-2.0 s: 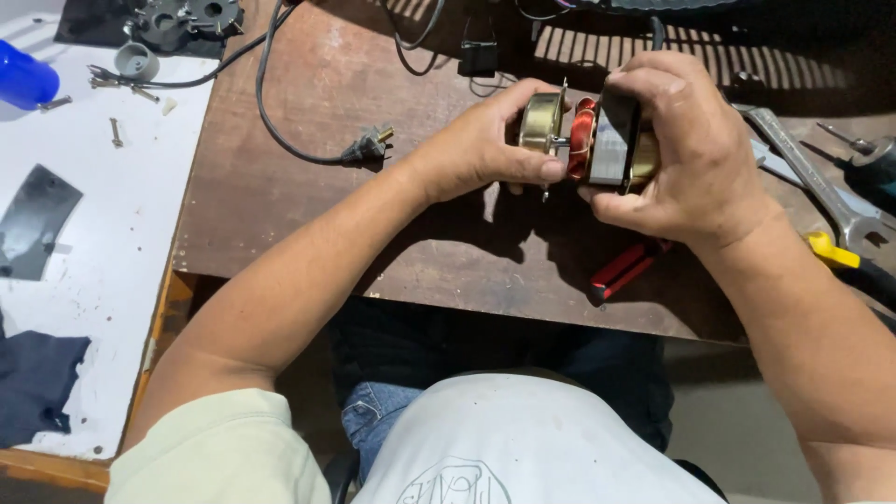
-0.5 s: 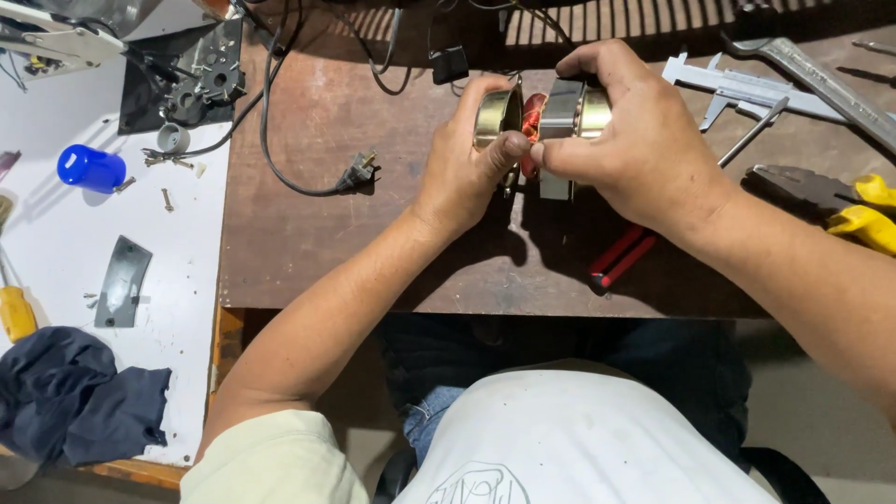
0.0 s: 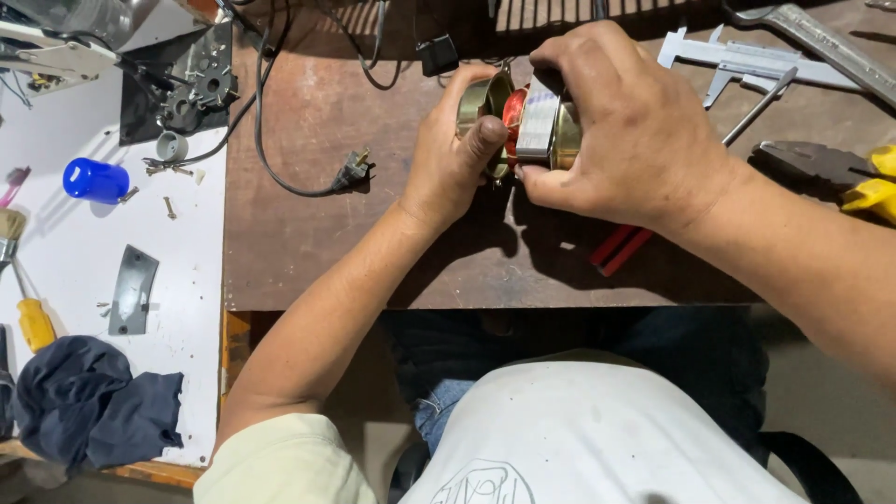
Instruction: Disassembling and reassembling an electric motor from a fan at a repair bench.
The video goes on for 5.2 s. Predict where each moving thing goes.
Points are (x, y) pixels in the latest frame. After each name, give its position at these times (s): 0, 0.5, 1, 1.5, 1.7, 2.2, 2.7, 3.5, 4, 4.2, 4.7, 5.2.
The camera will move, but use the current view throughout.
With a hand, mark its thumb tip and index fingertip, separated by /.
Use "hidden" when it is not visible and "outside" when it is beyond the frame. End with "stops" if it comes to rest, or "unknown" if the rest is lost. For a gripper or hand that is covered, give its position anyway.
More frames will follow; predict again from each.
brass motor end cover: (483, 112) (492, 118) (494, 110) (486, 117) (485, 118) (480, 117) (495, 118) (495, 137) (493, 132) (492, 120) (539, 107) (539, 103)
motor stator with copper windings: (539, 125) (553, 115) (558, 119) (548, 118) (544, 122) (554, 117) (566, 104) (560, 130) (566, 121) (563, 112) hidden hidden
left hand: (497, 128)/(506, 86) (470, 95)/(513, 92) (507, 121)/(513, 89) (533, 168)/(494, 82) (520, 168)/(495, 85) (526, 162)/(490, 83) (531, 182)/(504, 79) (533, 200)/(502, 103) (531, 189)/(503, 103) (533, 193)/(481, 71) (581, 163)/(529, 59) (561, 169)/(551, 52)
right hand: (531, 162)/(545, 53) (532, 145)/(554, 51) (534, 126)/(552, 62) (529, 144)/(546, 63) (524, 163)/(541, 56) (532, 155)/(548, 56) (550, 140)/(556, 44) (551, 171)/(544, 67) (553, 162)/(548, 65) (556, 161)/(541, 45) (545, 192)/(528, 102) (539, 193)/(526, 108)

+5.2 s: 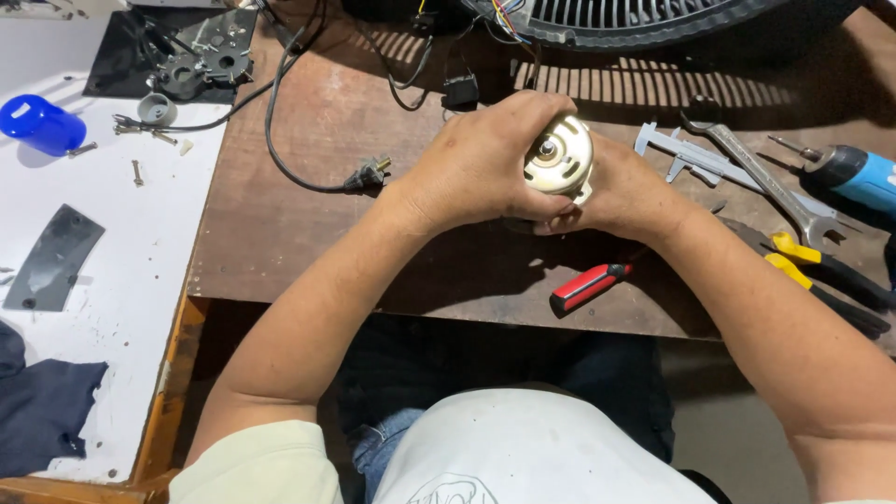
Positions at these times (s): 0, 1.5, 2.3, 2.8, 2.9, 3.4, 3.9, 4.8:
brass motor end cover: (556, 154) (525, 76) (437, 133) (436, 219) (443, 245) (476, 342) (490, 397) (495, 409)
motor stator with copper windings: hidden (530, 185) (531, 179) (532, 206) stops
left hand: (565, 210)/(571, 117) (531, 88)/(521, 55) (378, 102)/(481, 118) (374, 195)/(469, 198) (382, 222)/(473, 226) (424, 309)/(493, 306) (449, 344)/(517, 375) (473, 372)/(522, 364)
right hand: (534, 230)/(531, 158) (538, 237)/(520, 144) (538, 233)/(520, 140) (555, 224)/(544, 155) (533, 290)/(495, 234) (495, 417)/(478, 347) (520, 445)/(524, 364) (495, 405)/(492, 371)

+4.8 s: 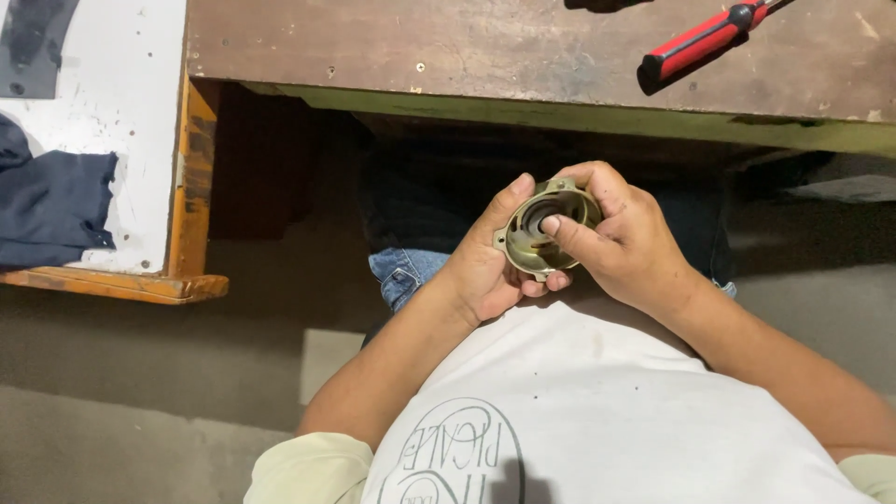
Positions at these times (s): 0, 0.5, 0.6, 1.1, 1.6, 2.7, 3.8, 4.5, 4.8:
brass motor end cover: (549, 228) (548, 221) (548, 220) outside outside outside outside outside outside
left hand: (526, 183)/(580, 185) (524, 168)/(585, 211) (525, 168)/(582, 212) (603, 48)/outside outside outside outside outside outside
right hand: (550, 220)/(548, 183) (571, 206)/(552, 171) (566, 213)/(551, 172) (754, 46)/outside outside outside outside outside outside

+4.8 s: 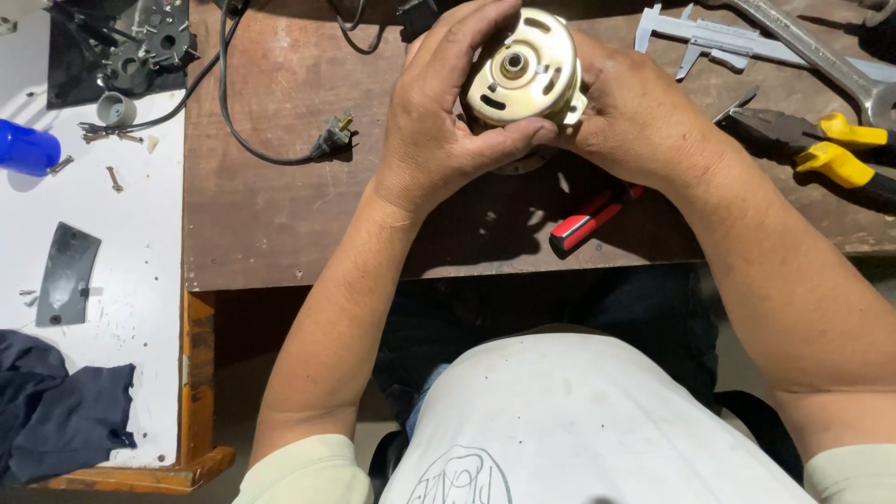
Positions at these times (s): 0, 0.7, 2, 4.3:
brass motor end cover: (521, 67) (529, 69) (525, 66) (551, 76)
red-handled screwdriver: (624, 195) (624, 195) (694, 14) hidden
left hand: (553, 125)/(511, 7) (560, 127)/(516, 9) (563, 125)/(501, 18) (581, 133)/(519, 39)
right hand: (514, 127)/(520, 60) (539, 158)/(537, 4) (807, 71)/(737, 111) (808, 141)/(763, 132)

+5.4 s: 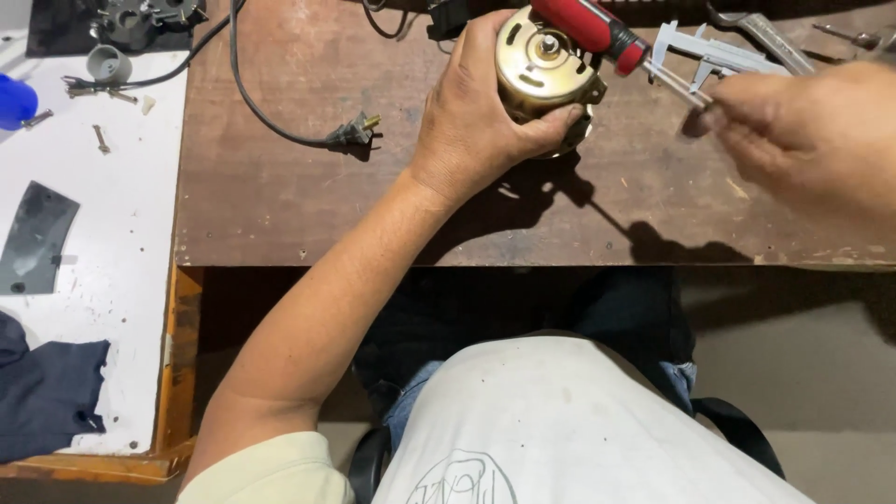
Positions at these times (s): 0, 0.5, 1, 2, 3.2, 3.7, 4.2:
brass motor end cover: (547, 59) (575, 53) (588, 54) (570, 40) (574, 31) (561, 46) (550, 52)
red-handled screwdriver: (634, 59) hidden hidden (664, 65) hidden hidden hidden
left hand: (575, 111)/(520, 19) (601, 109)/(545, 15) (603, 115)/(556, 13) (601, 98)/outside (604, 92)/(541, 3) (596, 97)/(533, 17) (583, 103)/(519, 24)

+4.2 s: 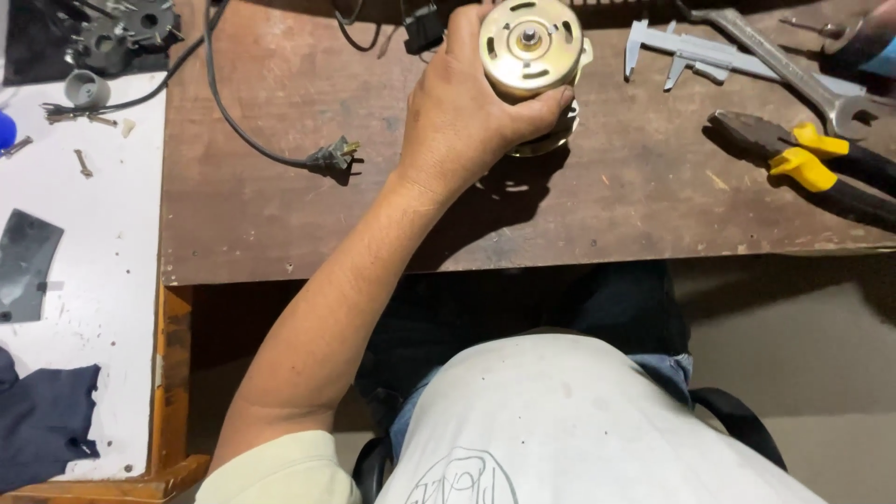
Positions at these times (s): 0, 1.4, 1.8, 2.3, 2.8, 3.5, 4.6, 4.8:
brass motor end cover: (531, 46) (523, 59) (493, 44) (501, 68) (488, 11) (448, 339) (461, 378) (463, 373)
motor stator with copper windings: (547, 136) (560, 126) (535, 107) (534, 139) (511, 129) hidden hidden hidden
steel rotor with shaft: hidden hidden hidden hidden (522, 75) (494, 340) (504, 368) (498, 371)
left hand: (566, 95)/(499, 19) (552, 114)/(506, 15) (512, 81)/(469, 5) (531, 129)/(470, 0) (520, 95)/outside (381, 310)/(463, 297) (425, 349)/(469, 341) (430, 342)/(470, 343)

